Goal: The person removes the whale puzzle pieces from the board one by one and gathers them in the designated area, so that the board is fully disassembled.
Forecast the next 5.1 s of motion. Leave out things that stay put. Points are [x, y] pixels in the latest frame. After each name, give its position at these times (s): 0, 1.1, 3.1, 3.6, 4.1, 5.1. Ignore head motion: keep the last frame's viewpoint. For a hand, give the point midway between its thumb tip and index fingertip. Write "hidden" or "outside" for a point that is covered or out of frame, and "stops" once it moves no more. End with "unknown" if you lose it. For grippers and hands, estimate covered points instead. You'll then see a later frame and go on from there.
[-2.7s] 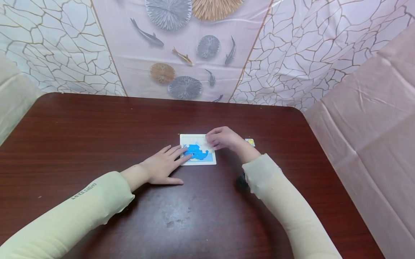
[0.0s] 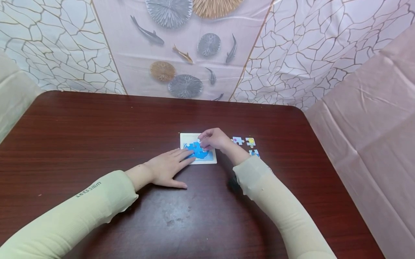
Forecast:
blue whale-body puzzle piece: [198, 147] [218, 144] [240, 153] stops
right hand: [203, 141] [224, 138] [245, 146] [244, 144] [233, 139] [196, 139]

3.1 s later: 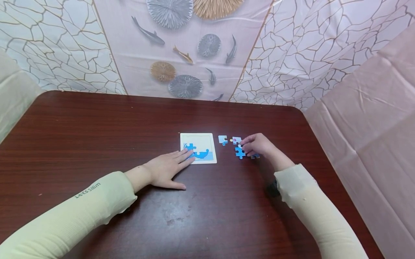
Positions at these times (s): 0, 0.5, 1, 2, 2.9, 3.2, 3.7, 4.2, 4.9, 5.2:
blue whale-head puzzle piece: [189, 147] [189, 147] [189, 147] [189, 147] [187, 148] [187, 147] [187, 147] [190, 145] [208, 144] [216, 145]
right hand: [245, 146] [244, 144] [233, 139] [196, 139] [193, 141] [193, 144] [194, 144] [197, 142] [216, 141] [222, 141]

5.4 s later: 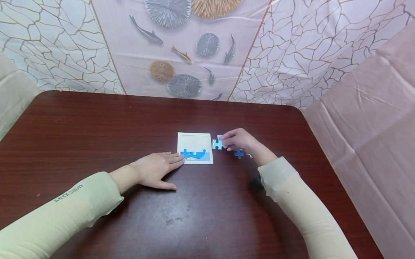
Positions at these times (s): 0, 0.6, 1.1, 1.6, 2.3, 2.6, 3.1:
blue whale-head puzzle piece: [218, 145] [225, 148] [225, 151] stops
right hand: [224, 141] [232, 144] [232, 147] [230, 144] [212, 146] [209, 146] [208, 146]

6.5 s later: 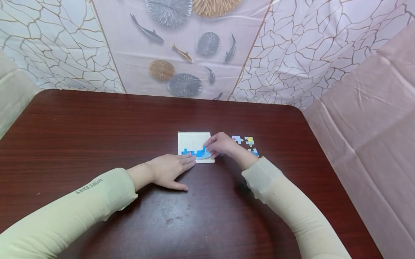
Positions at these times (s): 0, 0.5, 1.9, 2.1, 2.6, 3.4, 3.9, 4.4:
blue whale-tail corner puzzle piece: [206, 153] [207, 151] [236, 151] [240, 153] [251, 158] [257, 163] stops
right hand: [209, 148] [211, 146] [240, 146] [245, 148] [255, 154] [261, 159] [258, 153] [229, 146]

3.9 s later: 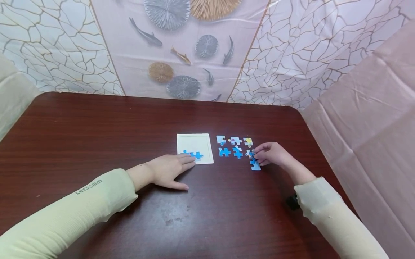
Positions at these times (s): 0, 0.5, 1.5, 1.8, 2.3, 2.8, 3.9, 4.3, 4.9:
blue and white whale-belly puzzle piece: [197, 155] [197, 155] [197, 155] [196, 157] [196, 156] [197, 157] [214, 154] [221, 155] [236, 159]
left hand: [197, 174] [197, 176] [188, 175] [187, 175] unknown
right hand: [257, 154] [228, 147] [202, 148] [201, 148] [201, 151] [200, 153] [219, 151] [226, 150] [240, 154]

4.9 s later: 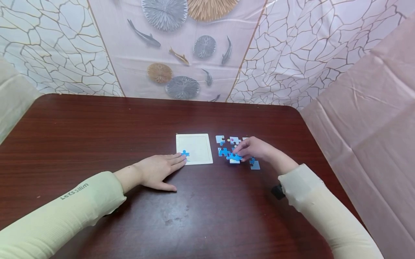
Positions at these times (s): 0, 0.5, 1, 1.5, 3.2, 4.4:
right hand: [239, 154] [244, 158] [244, 156] [236, 152] [189, 148] [190, 152]

